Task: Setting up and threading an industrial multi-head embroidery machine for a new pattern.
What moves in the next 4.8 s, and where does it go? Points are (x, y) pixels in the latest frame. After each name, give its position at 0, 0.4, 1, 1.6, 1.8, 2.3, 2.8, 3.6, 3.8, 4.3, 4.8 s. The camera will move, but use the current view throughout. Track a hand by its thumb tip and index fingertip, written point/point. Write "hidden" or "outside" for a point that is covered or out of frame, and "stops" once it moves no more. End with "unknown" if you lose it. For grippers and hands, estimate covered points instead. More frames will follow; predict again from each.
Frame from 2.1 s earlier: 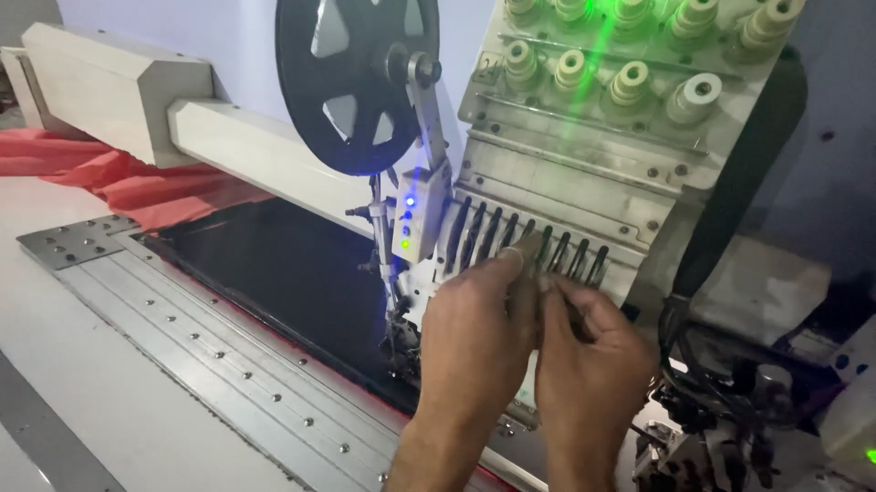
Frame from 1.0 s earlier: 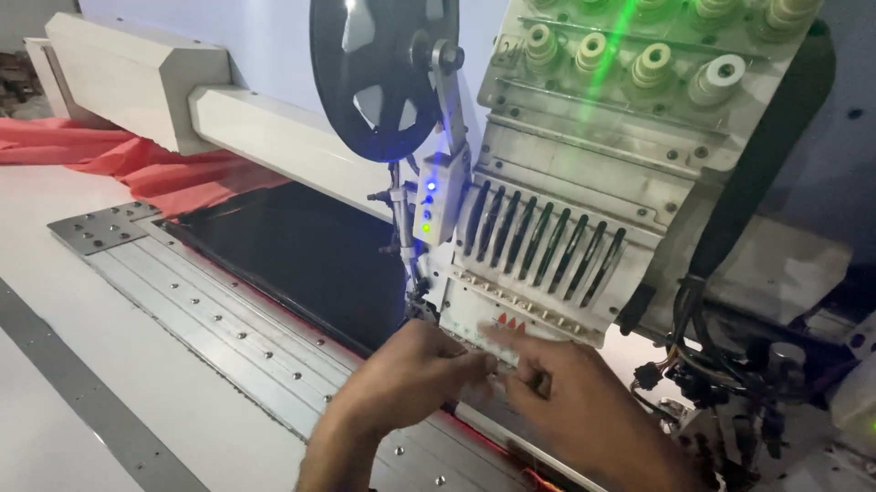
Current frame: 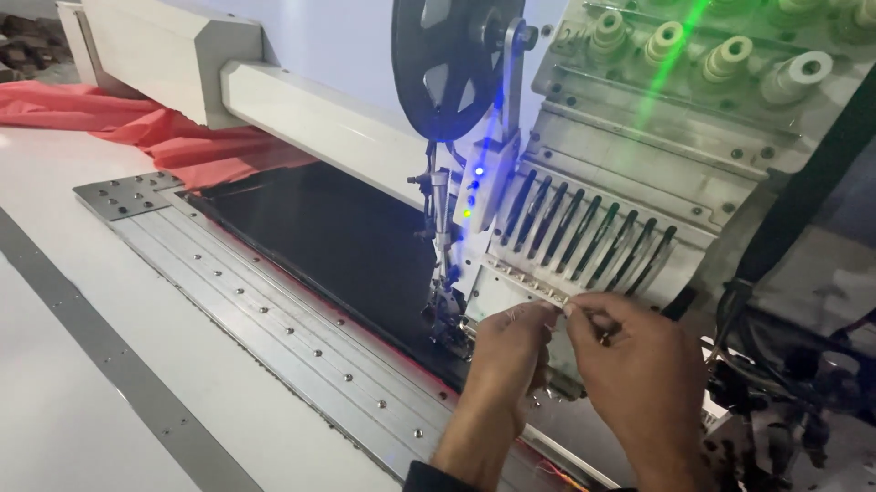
left hand: (550, 313)/(550, 329) (528, 355)/(531, 364) outside outside outside outside outside outside outside outside outside
right hand: (578, 316)/(574, 308) (575, 320)/(581, 290) outside outside outside outside outside outside outside outside outside

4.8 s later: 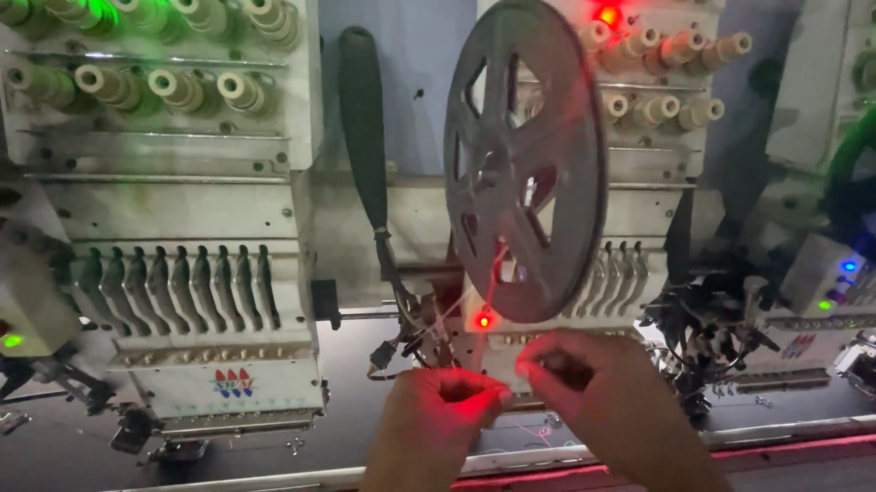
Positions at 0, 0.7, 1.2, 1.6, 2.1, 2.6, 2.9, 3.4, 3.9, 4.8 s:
thin white thread: (515, 383) (512, 349) (515, 348) (519, 349) (512, 348) (519, 351) (512, 364) (509, 344) (511, 343) (477, 406)
left hand: (507, 391)/(511, 405) (495, 340)/(497, 359) (508, 351)/(502, 362) (503, 349)/(494, 366) (502, 341)/(498, 368) (484, 350)/(517, 361) (495, 361)/(510, 362) (495, 357)/(511, 359) (500, 356)/(505, 349) (465, 426)/(466, 444)
right hand: (527, 375)/(522, 375) (528, 360)/(516, 356) (536, 356)/(522, 356) (539, 360)/(526, 359) (527, 355)/(523, 350) (542, 362)/(529, 348) (528, 375)/(520, 383) (530, 345)/(522, 338) (530, 347)/(521, 336) (492, 413)/(493, 419)

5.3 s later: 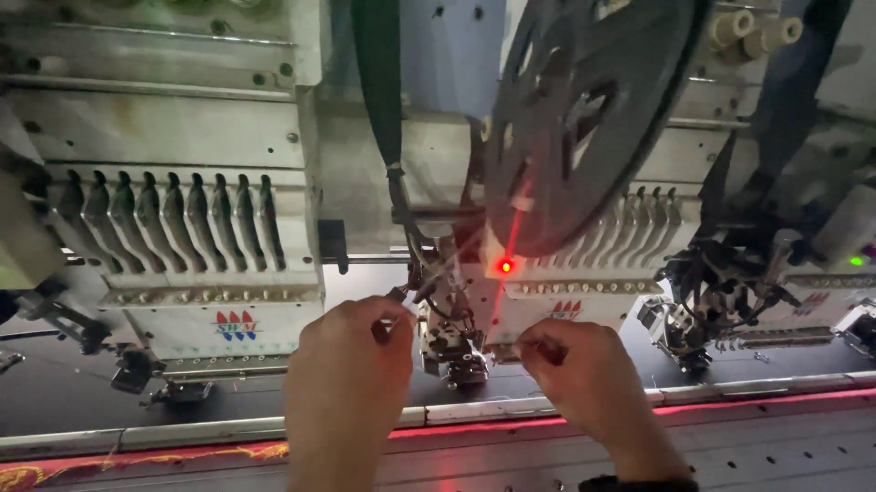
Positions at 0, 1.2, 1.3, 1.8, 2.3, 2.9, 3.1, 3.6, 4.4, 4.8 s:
thin white thread: (458, 332) (507, 355) (505, 359) (519, 366) (512, 363) (510, 362) (514, 361) (513, 362) (518, 351) (513, 344)
left hand: (394, 325)/(413, 327) (487, 367)/(499, 378) (476, 360)/(494, 377) (523, 379)/(503, 367) (495, 373)/(489, 379) (485, 371)/(490, 388) (507, 364)/(519, 359) (509, 371)/(505, 376) (479, 376)/(481, 376) (491, 361)/(495, 358)
right hand: (523, 351)/(519, 354) (527, 344)/(525, 351) (523, 357)/(524, 367) (528, 356)/(530, 363) (538, 348)/(534, 354) (533, 351)/(529, 362) (524, 359)/(524, 370) (520, 356)/(521, 360) (559, 343)/(554, 338) (534, 343)/(530, 339)

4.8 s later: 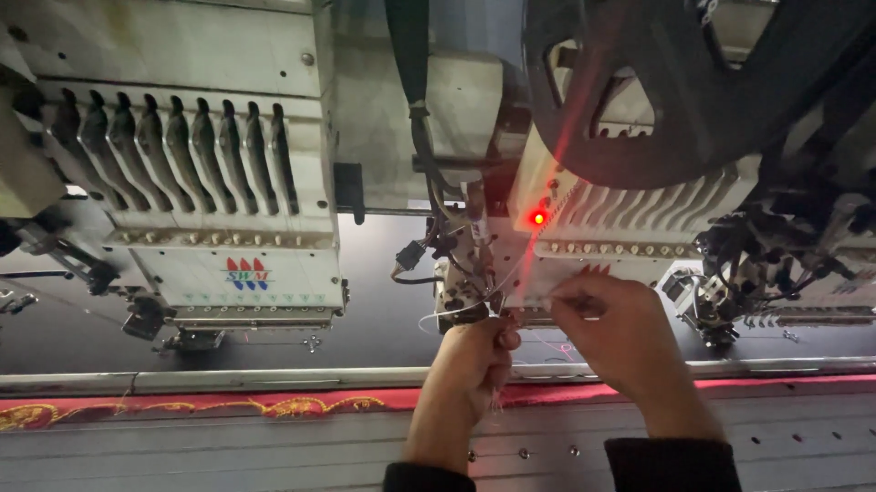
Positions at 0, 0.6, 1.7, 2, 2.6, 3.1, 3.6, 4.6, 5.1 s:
thin white thread: (531, 306) (524, 315) (522, 313) (516, 315) (496, 338) (508, 334) stops
left hand: (506, 323)/(511, 320) (515, 320)/(507, 325) (510, 325)/(509, 325) (515, 320)/(507, 323) (486, 343)/(472, 349) (487, 334)/(485, 344) (494, 344)/(499, 348) (491, 342)/(494, 338) (494, 341)/(501, 340)
right hand: (554, 305)/(550, 302) (545, 310)/(538, 309) (545, 311)/(543, 313) (538, 314)/(530, 315) (511, 355)/(492, 333) (525, 353)/(524, 362) (520, 350)/(515, 345) stops

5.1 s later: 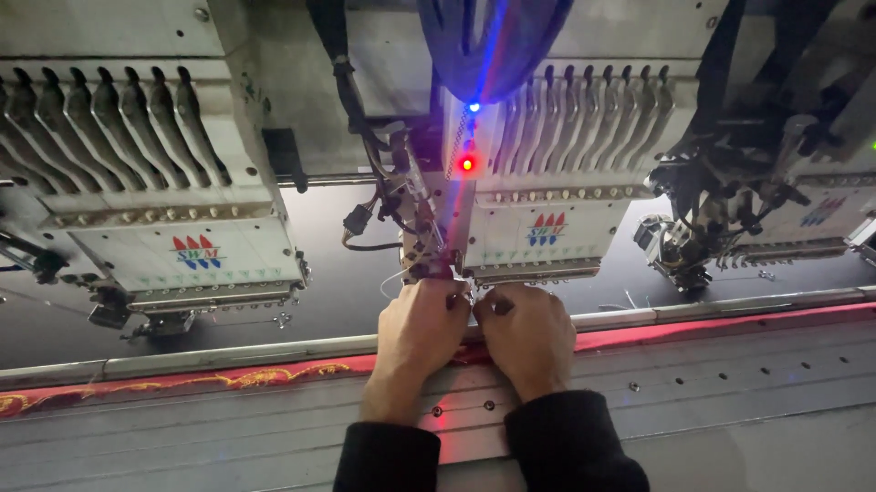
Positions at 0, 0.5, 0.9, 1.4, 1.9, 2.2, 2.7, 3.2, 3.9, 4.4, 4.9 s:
left hand: (457, 299)/(468, 299) (460, 301)/(468, 299) (462, 302)/(470, 295) (464, 293)/(465, 300) (468, 288)/(469, 308) (484, 281)/(480, 306) (481, 295)/(469, 315) (449, 283)/(453, 299) (448, 308)/(459, 312) (461, 310)/(472, 312) (465, 283)/(474, 288)
right hand: (488, 305)/(481, 303) (489, 304)/(483, 301) (496, 300)/(486, 294) (490, 302)/(484, 290) (483, 304)/(476, 303) (485, 306)/(476, 304) (485, 300)/(482, 300) (504, 296)/(506, 300) (487, 274)/(484, 279) (499, 283)/(477, 284) (497, 284)/(478, 285)

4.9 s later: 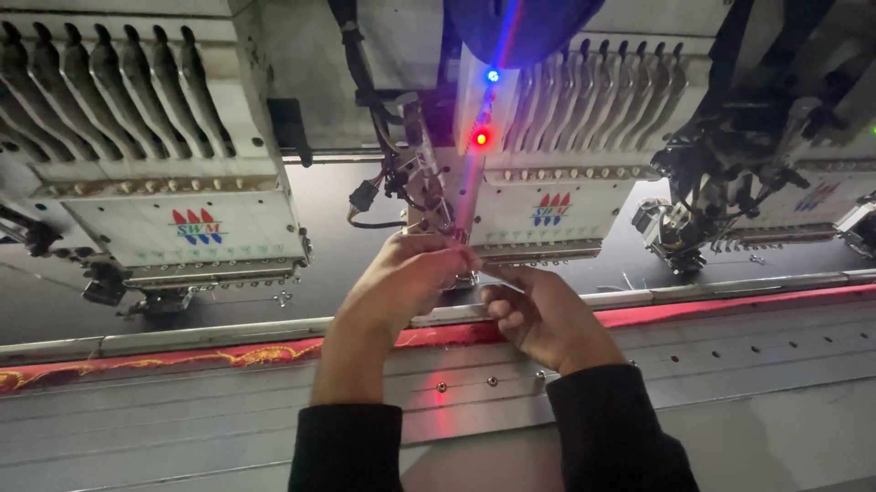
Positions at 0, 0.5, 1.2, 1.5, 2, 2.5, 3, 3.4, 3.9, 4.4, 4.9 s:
thin white thread: (472, 268) (468, 271) (467, 298) (475, 305) (474, 361) hidden hidden hidden hidden hidden hidden
left hand: (471, 261)/(480, 266) (478, 264)/(489, 268) (473, 253)/(471, 262) (485, 261)/(483, 269) (487, 274)/(494, 282) unknown
right hand: (498, 264)/(479, 266) (492, 262)/(480, 264) (512, 236)/(536, 265) (508, 263)/(493, 251) (472, 412)/(444, 359) unknown

